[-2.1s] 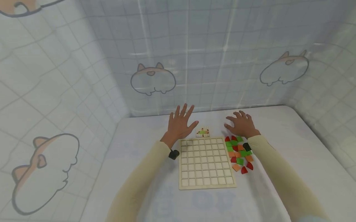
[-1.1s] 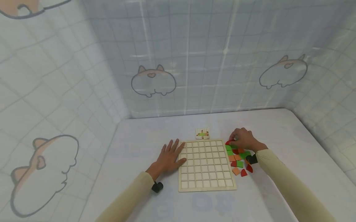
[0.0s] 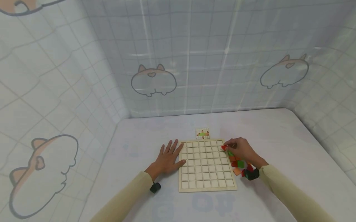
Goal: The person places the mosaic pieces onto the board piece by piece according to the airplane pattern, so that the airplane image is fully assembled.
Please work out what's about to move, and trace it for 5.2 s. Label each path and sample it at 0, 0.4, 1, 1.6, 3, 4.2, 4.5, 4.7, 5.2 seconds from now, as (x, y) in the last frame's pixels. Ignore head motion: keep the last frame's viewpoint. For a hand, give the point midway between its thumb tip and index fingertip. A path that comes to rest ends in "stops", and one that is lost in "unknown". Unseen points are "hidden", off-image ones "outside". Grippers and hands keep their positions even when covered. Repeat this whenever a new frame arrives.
orange square tile: (233, 158) hidden hidden hidden (234, 160) (232, 161) (227, 161) (225, 161) (224, 160)
right hand: (222, 148) (220, 152) (219, 156) (219, 157) (227, 161) (226, 163) (221, 165) stops

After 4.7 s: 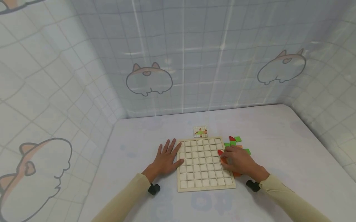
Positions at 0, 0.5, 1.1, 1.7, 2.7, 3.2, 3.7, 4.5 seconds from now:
red quarter-circle tile: hidden hidden (236, 163) (238, 165) (236, 163) (229, 161) (226, 163) (224, 165)
right hand: (218, 163) (219, 163) (227, 165) (234, 170) (231, 166) (223, 163) (222, 165) (221, 167)

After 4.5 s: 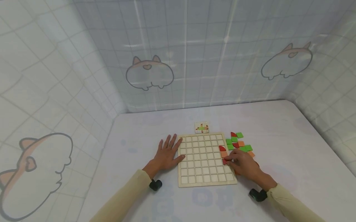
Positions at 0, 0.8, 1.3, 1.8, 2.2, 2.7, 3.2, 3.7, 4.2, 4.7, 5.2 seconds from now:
orange square tile: (237, 151) (237, 151) (237, 151) (237, 151) (237, 152) (238, 158) (226, 157) (218, 157) stops
right hand: (222, 163) (224, 160) (228, 164) (233, 164) (233, 157) (233, 162) (221, 159) (212, 159) (213, 160) (215, 161) (226, 169)

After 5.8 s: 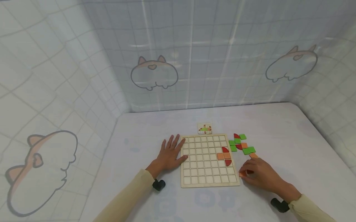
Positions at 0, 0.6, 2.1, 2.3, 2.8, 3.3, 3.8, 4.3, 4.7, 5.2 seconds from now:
orange square tile: (243, 175) (246, 182) (222, 164) stops
green square tile: (233, 149) (233, 149) (233, 149) (233, 149) (233, 149) (233, 149) (233, 148) (238, 155) (236, 154) (224, 156)
right hand: (237, 177) (241, 188) (219, 169) (219, 168) (223, 167) (234, 161) (232, 157) (232, 159) (229, 158) (218, 159)

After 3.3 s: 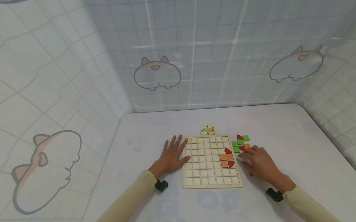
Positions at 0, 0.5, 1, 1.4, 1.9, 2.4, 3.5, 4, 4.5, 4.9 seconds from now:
green square tile: (236, 149) (236, 150) (241, 156) (239, 155) (227, 157) (218, 159) stops
right hand: (237, 163) (234, 158) (235, 161) (232, 159) (221, 160) (212, 161) (212, 158) (223, 154) (231, 148) (232, 149)

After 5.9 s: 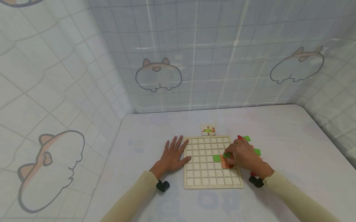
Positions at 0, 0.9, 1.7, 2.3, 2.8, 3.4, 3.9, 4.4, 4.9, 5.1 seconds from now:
green square tile: (227, 155) (217, 164) stops
red quarter-circle tile: (240, 138) (240, 138) (240, 138) (240, 138) (240, 138) (240, 138) (240, 138) (237, 138) (222, 136) (217, 139)
right hand: (222, 158) (213, 169) (219, 168) (232, 168) (240, 164) (243, 142) (238, 140) (233, 140) (220, 138) (214, 140)

